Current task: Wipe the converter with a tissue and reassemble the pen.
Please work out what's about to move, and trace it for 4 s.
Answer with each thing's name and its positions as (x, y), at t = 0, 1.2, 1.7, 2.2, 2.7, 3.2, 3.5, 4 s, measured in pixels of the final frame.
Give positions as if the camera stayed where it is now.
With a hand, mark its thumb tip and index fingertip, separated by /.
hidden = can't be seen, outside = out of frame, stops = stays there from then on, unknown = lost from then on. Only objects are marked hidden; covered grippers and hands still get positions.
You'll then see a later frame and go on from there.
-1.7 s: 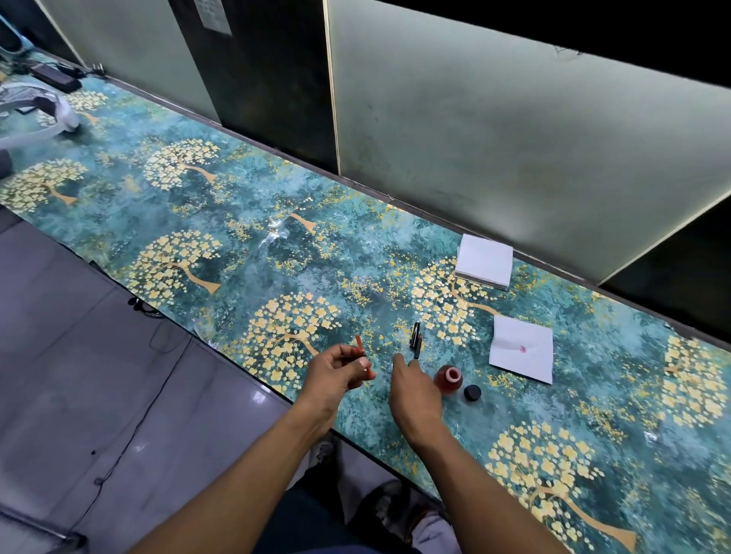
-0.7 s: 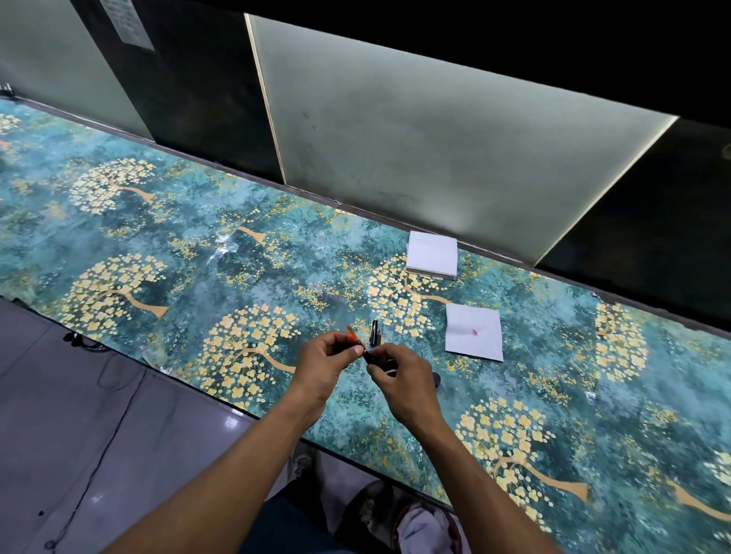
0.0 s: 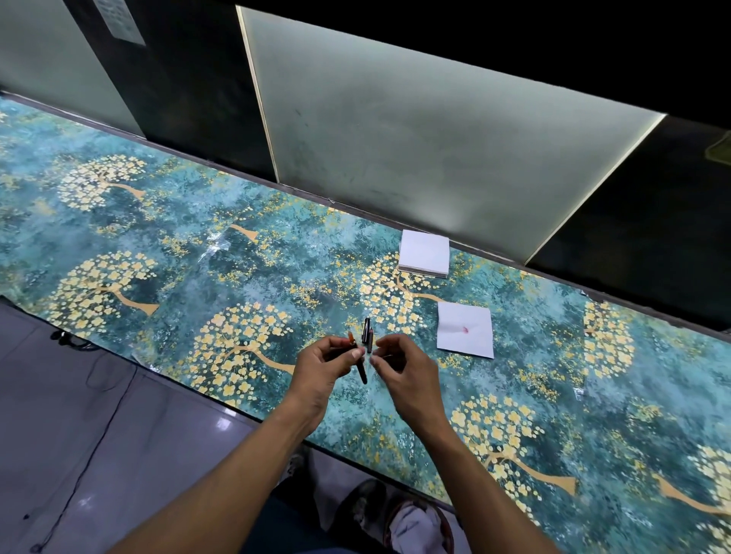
red ink converter with nib: (352, 342) (360, 350) (341, 353) (346, 345) (365, 345) hidden hidden hidden
black pen barrel: (361, 369) (345, 376) (326, 382) (331, 374) (350, 374) (348, 383) (348, 388) (349, 391)
black pen grip section: (370, 342) (370, 342) (366, 329) (361, 316) (377, 330) (366, 351) stops
left hand: (360, 353)/(355, 348) (355, 364)/(356, 357) (337, 367)/(341, 359) (340, 360)/(344, 352) (359, 362)/(363, 355) (359, 365)/(364, 358) (358, 371)/(364, 365) (358, 370)/(371, 369)
right hand: (371, 359)/(378, 348) (379, 337)/(375, 326) (370, 339)/(374, 335) (365, 308)/(363, 306) (383, 325)/(380, 322) (371, 342)/(373, 342) (367, 347)/(370, 346) (368, 345)/(370, 349)

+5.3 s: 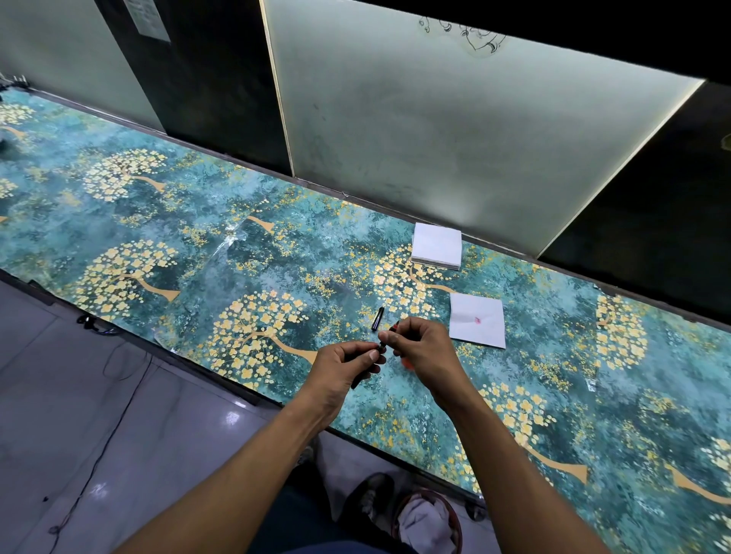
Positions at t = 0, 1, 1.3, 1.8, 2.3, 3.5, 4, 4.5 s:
black pen barrel: (362, 374) (360, 367) (361, 367) (342, 362) (332, 363) (361, 371) (364, 375) (367, 367)
black pen grip section: (383, 346) (380, 340) (381, 339) (359, 323) (343, 324) (377, 330) hidden hidden
black pen cap with clip: (377, 319) (377, 319) (377, 319) (377, 319) (377, 321) (391, 299) (377, 326) (385, 325)
left hand: (377, 356)/(380, 349) (377, 348)/(379, 342) (377, 347)/(381, 341) (352, 345)/(353, 339) (340, 346)/(339, 342) (373, 354)/(369, 348) (374, 355)/(370, 351) (377, 349)/(376, 347)
right hand: (379, 333)/(392, 342) (380, 329)/(383, 335) (376, 326)/(390, 339) (391, 288)/(391, 300) (380, 310)/(384, 298) (395, 294)/(398, 287) (382, 317)/(383, 309) (422, 313)/(425, 306)

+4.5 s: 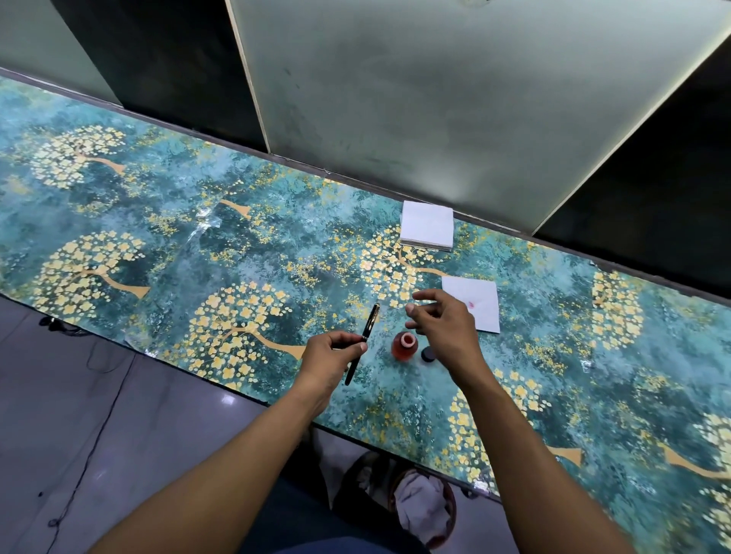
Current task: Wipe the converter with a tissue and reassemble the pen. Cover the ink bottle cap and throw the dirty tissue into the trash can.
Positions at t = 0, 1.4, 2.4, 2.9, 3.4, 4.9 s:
black ink bottle cap: (428, 354) (412, 335) (407, 338) stops
left hand: (365, 345)/(363, 342) (406, 353)/(402, 330) stops
right hand: (411, 305)/(414, 297) (414, 343)/(410, 328) (408, 340)/(418, 335) (403, 342)/(412, 333) (404, 347)/(403, 328) (479, 316)/(504, 317)

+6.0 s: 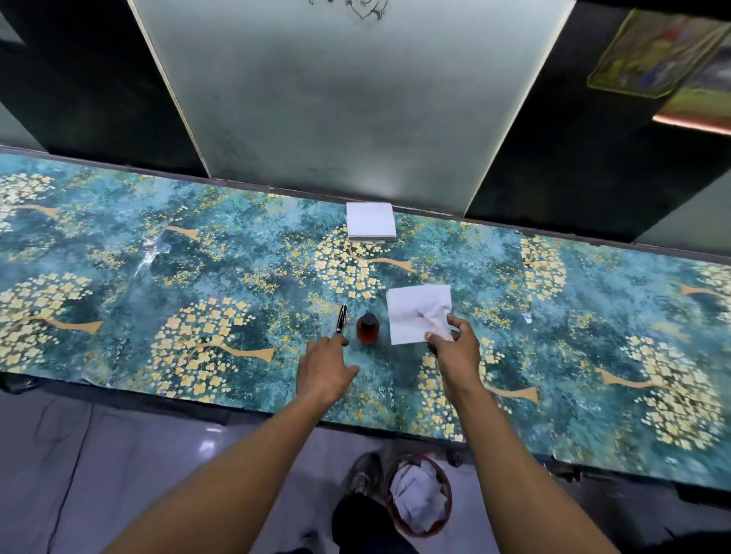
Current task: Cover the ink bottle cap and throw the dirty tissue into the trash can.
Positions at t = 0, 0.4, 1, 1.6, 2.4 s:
ink-stained white tissue: (419, 314) (426, 418) (447, 484) (423, 495) (425, 496)
left hand: (361, 364)/(346, 340) (355, 457)/(347, 433) (401, 509)/(397, 475) (395, 514)/(396, 483) (394, 517)/(398, 482)
right hand: (425, 337)/(441, 320) (428, 440)/(449, 428) (451, 513)/(454, 508) (422, 510)/(430, 507) (424, 504)/(433, 508)

